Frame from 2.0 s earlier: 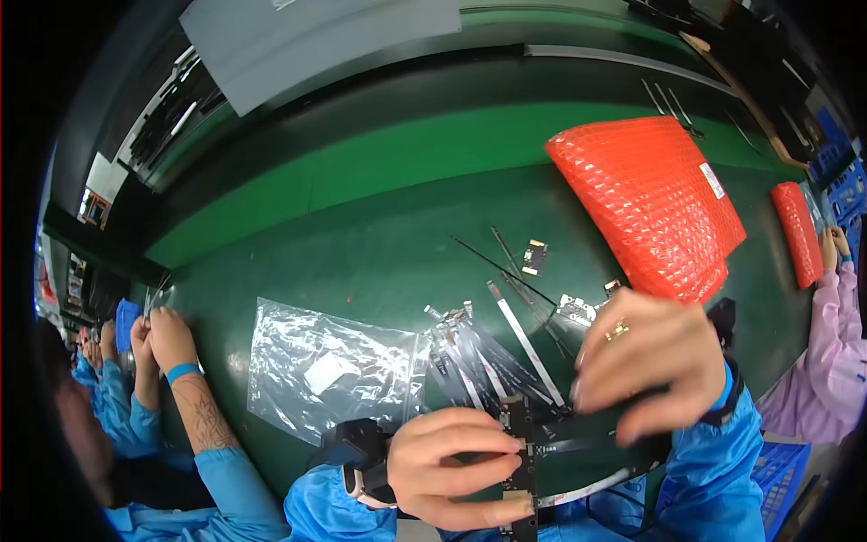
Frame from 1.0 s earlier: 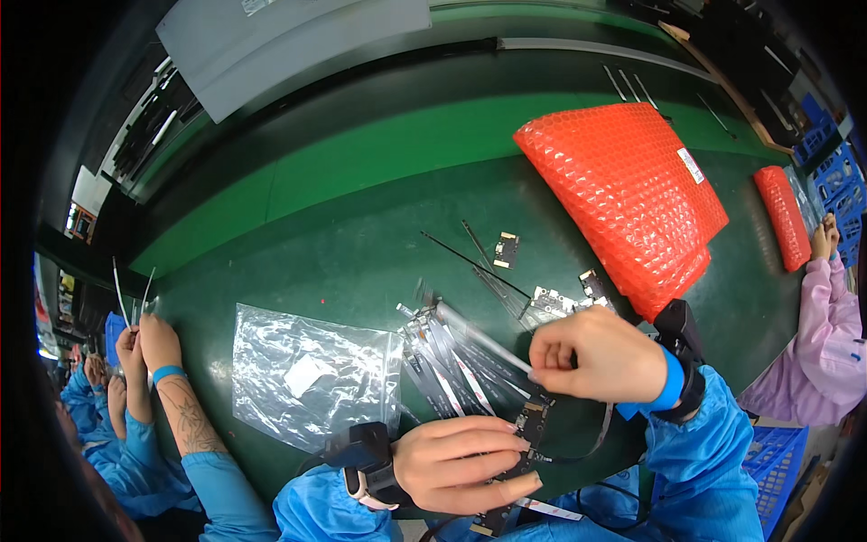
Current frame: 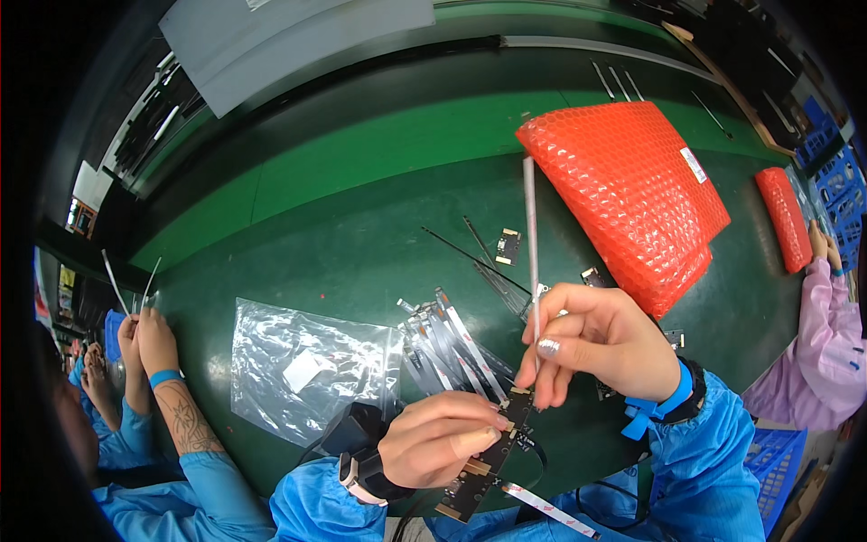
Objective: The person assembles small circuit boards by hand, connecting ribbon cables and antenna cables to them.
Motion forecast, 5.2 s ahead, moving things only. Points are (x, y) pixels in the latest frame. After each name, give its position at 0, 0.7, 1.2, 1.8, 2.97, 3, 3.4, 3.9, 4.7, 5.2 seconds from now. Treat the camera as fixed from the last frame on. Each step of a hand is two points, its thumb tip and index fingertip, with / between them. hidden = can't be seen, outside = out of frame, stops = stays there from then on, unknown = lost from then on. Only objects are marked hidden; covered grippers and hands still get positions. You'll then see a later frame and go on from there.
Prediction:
black circuit board strip: (488, 455) (452, 428) (470, 426) (477, 419) (476, 403) (475, 403) (475, 397) (480, 395) (470, 394) (472, 392)
black and white ribbon cable: (532, 264) (526, 363) (556, 350) (529, 353) (515, 361) (516, 358) (513, 359) (512, 375) (572, 313) (570, 307)
black and white ribbon cable: (542, 458) (538, 427) (534, 403) (548, 410) hidden hidden hidden hidden (548, 364) (547, 367)
left hand: (494, 442)/(500, 430) (456, 406)/(427, 417) (467, 414)/(458, 403) (468, 431)/(467, 402) (475, 392)/(439, 318) (472, 390)/(435, 317) (474, 389)/(433, 315) (475, 392)/(430, 322) (454, 388)/(471, 370) (475, 396)/(481, 378)
right hand: (544, 343)/(533, 341) (626, 319)/(626, 322) (607, 321)/(611, 271) (544, 360)/(531, 346) (525, 365)/(515, 359) (527, 361)/(516, 356) (531, 362)/(506, 352) (524, 381)/(515, 368) (641, 246)/(607, 227) (644, 242)/(612, 226)

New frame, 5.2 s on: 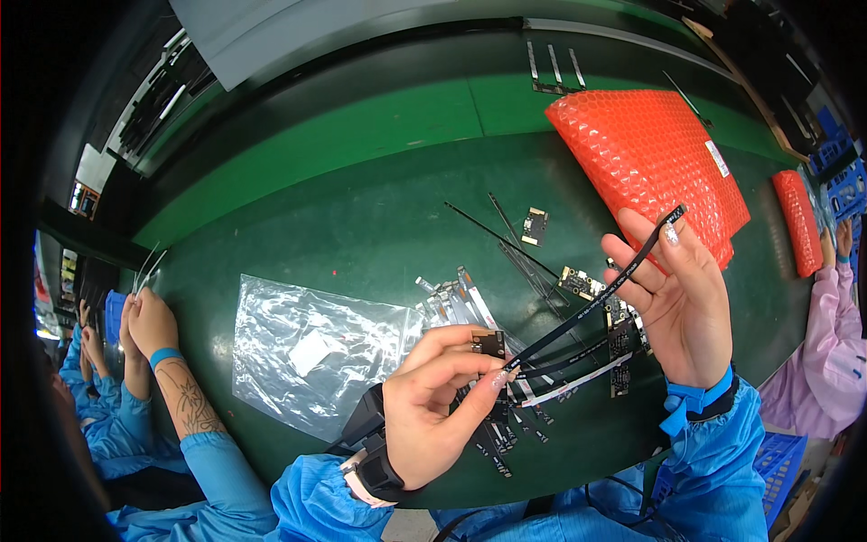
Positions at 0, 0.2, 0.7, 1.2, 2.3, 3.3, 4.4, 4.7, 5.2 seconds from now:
black circuit board strip: (496, 379) (494, 381) (504, 372) (509, 377) (502, 374) (513, 380) (524, 396) stops
black and white ribbon cable: (610, 291) (594, 290) (532, 356) (628, 330) (579, 339) hidden hidden hidden hidden
left hand: (499, 384)/(506, 364) (496, 378)/(500, 360) (498, 373)/(508, 358) (504, 377)/(512, 359) (497, 371)/(448, 289) (508, 385)/(460, 308) (512, 408)/(470, 348) (516, 407)/(490, 350) (513, 411)/(504, 365)
right hand: (681, 228)/(646, 211) (698, 227)/(677, 189) (548, 365)/(552, 345) (573, 380)/(554, 372) (538, 358)/(535, 348) (539, 371)/(546, 355) (545, 400)/(555, 385) stops

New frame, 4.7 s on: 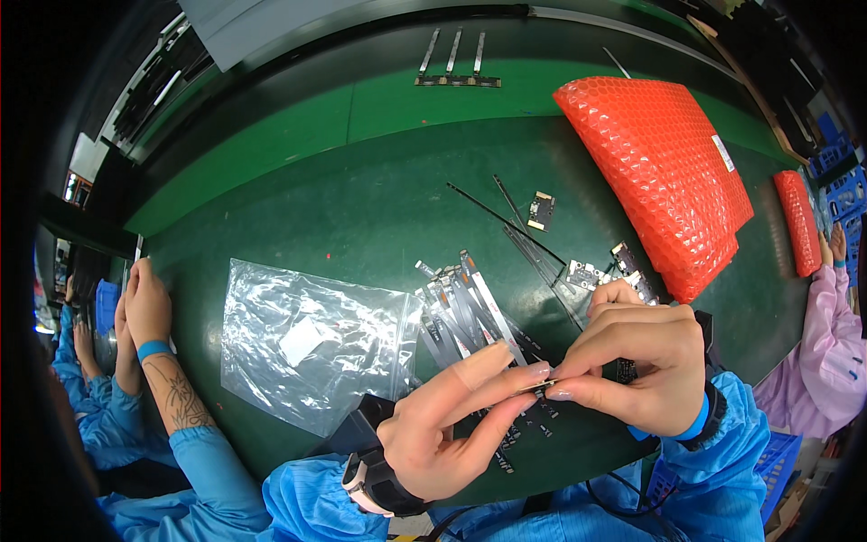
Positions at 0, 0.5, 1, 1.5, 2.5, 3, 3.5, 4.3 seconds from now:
black circuit board strip: (536, 388) (536, 388) (510, 361) (507, 351) (506, 355) (516, 366) (531, 380) (523, 368)
black and white ribbon cable: hidden hidden (579, 309) (570, 294) (552, 268) (557, 260) (591, 281) (552, 257)
black and white ribbon cable: hidden hidden hidden hidden (553, 366) (668, 336) (655, 329) (593, 340)
left hand: (524, 400)/(500, 339) (519, 405)/(513, 355) (495, 368)/(423, 281) (503, 373)/(422, 276) (486, 361)/(484, 319) (509, 368)/(531, 348) (525, 388)/(541, 377) (522, 374)/(511, 307)
right hand: (559, 391)/(567, 377) (558, 389)/(563, 377) (579, 387)/(599, 363) (535, 376)/(543, 363) (568, 398)/(567, 380) (793, 255)/(777, 280) (792, 266)/(764, 288) (581, 352)/(581, 339)

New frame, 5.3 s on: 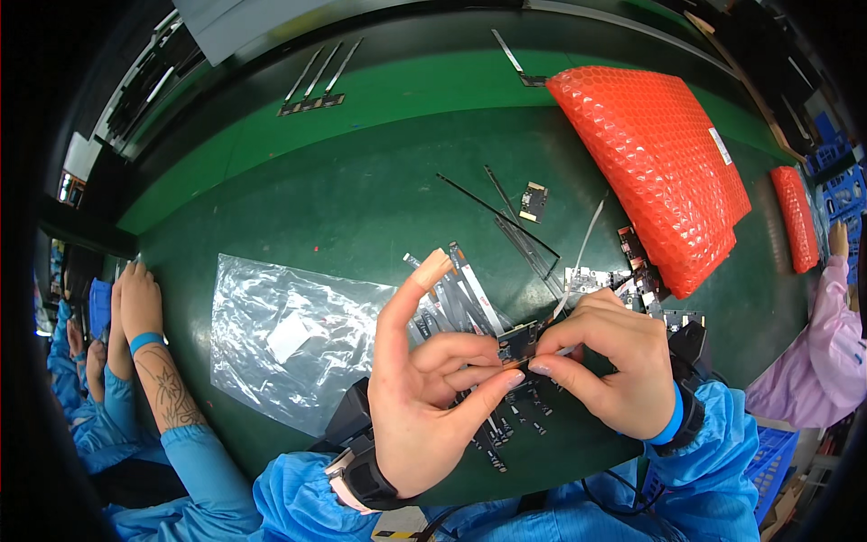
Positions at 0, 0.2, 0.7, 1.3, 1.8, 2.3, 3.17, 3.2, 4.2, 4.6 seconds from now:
black circuit board strip: (523, 355) (528, 352) (533, 358) (498, 379) (512, 372) (508, 387) (523, 398) (520, 394) (519, 394) (477, 447)
black and white ribbon cable: (584, 251) (585, 260) (585, 258) (561, 274) (551, 326) (542, 354) (540, 290) (532, 287) (588, 327) (625, 355)
black and white ribbon cable: (558, 352) (559, 353) (550, 362) (539, 373) hidden hidden hidden hidden hidden (552, 395)
left hand: (513, 380)/(422, 266) (517, 378)/(426, 268) (520, 385)/(438, 276) (486, 393)/(393, 283) (497, 399)/(415, 304) (492, 409)/(387, 293) (510, 405)/(431, 326) (511, 403)/(433, 327) (501, 411)/(439, 330) (475, 432)/(473, 417)
right hand: (540, 368)/(549, 352) (544, 367)/(553, 348) (548, 366)/(559, 358) (525, 383)/(530, 367) (533, 387)/(539, 372) (528, 405)/(535, 391) (532, 396)/(546, 380) (532, 395)/(546, 379) (535, 400)/(543, 395) (566, 426)/(602, 366)

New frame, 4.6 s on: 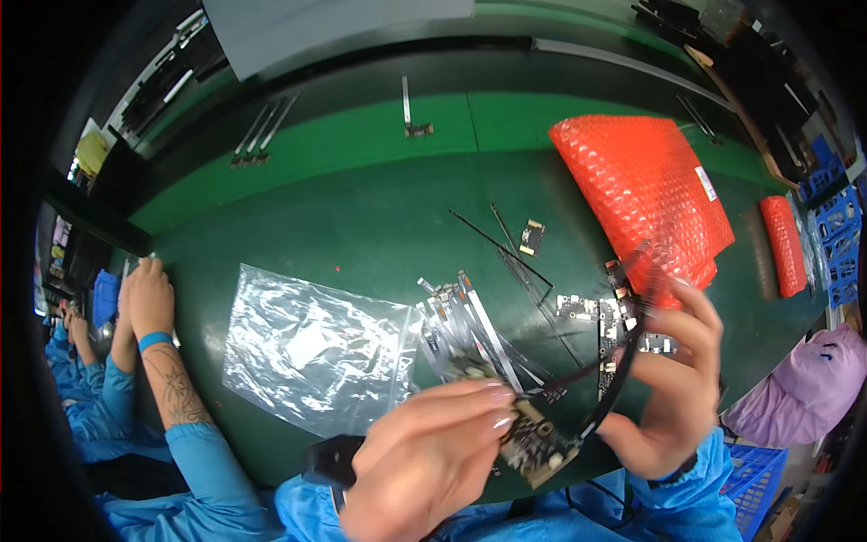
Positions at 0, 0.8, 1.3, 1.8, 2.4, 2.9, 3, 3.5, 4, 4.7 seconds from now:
black circuit board strip: (518, 427) (541, 513) (541, 514) (529, 491) (513, 58) (470, 128) stops
black and white ribbon cable: (634, 339) (614, 408) (611, 414) (620, 412) (584, 8) (517, 93) stops
black and white ribbon cable: (583, 373) (550, 428) (549, 372) (576, 365) (545, 17) (492, 94) stops
black circuit board strip: (608, 346) (608, 346) (608, 346) (608, 346) (608, 346) (608, 346) (608, 346) (608, 346) (594, 344) (493, 358)
left hand: (507, 423)/(514, 401) (449, 505)/(474, 382) (470, 528)/(478, 374) (485, 445)/(510, 337) (359, 291)/(364, 253) (378, 298)/(377, 266) (380, 298)/(378, 266) (428, 337)/(414, 283) (492, 365)/(496, 306) (510, 382)/(502, 320)
right hand: (582, 417)/(612, 362) (599, 493)/(587, 486) (595, 487)/(589, 485) (575, 492)/(572, 482) (571, 73)/(555, 70) (500, 127)/(503, 124) (507, 120)/(513, 104) (654, 307)/(636, 284) (598, 381)/(623, 375) (537, 416)/(545, 399)

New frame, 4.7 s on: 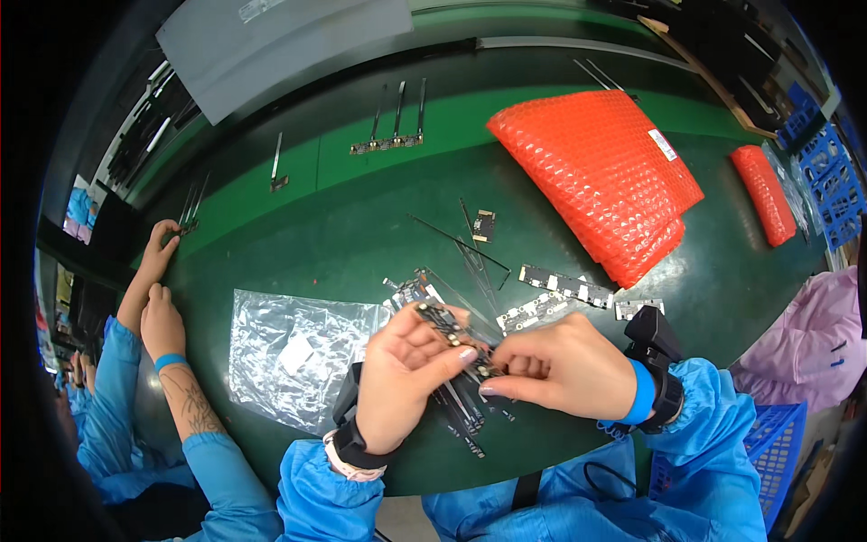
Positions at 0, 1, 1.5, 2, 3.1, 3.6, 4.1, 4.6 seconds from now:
black circuit board strip: (461, 344) (383, 304) (459, 323) (468, 338) (462, 336) (460, 334) (456, 326) (430, 320)
black and white ribbon cable: hidden (462, 319) (541, 253) (559, 278) (546, 305) (562, 295) (566, 282) (558, 279)
left hand: (468, 359)/(454, 303) (386, 311)/(356, 267) (467, 362)/(478, 340) (472, 364)/(482, 351) (469, 361)/(482, 349) (470, 364)/(477, 349) (474, 363)/(477, 338) (451, 350)/(413, 278)
right hand: (501, 389)/(509, 373) (498, 355)/(511, 350) (546, 263)/(531, 269) (559, 280)/(541, 279) (532, 322)/(519, 313) (532, 330)/(513, 312) (497, 347)/(490, 333) (509, 346)/(499, 334)

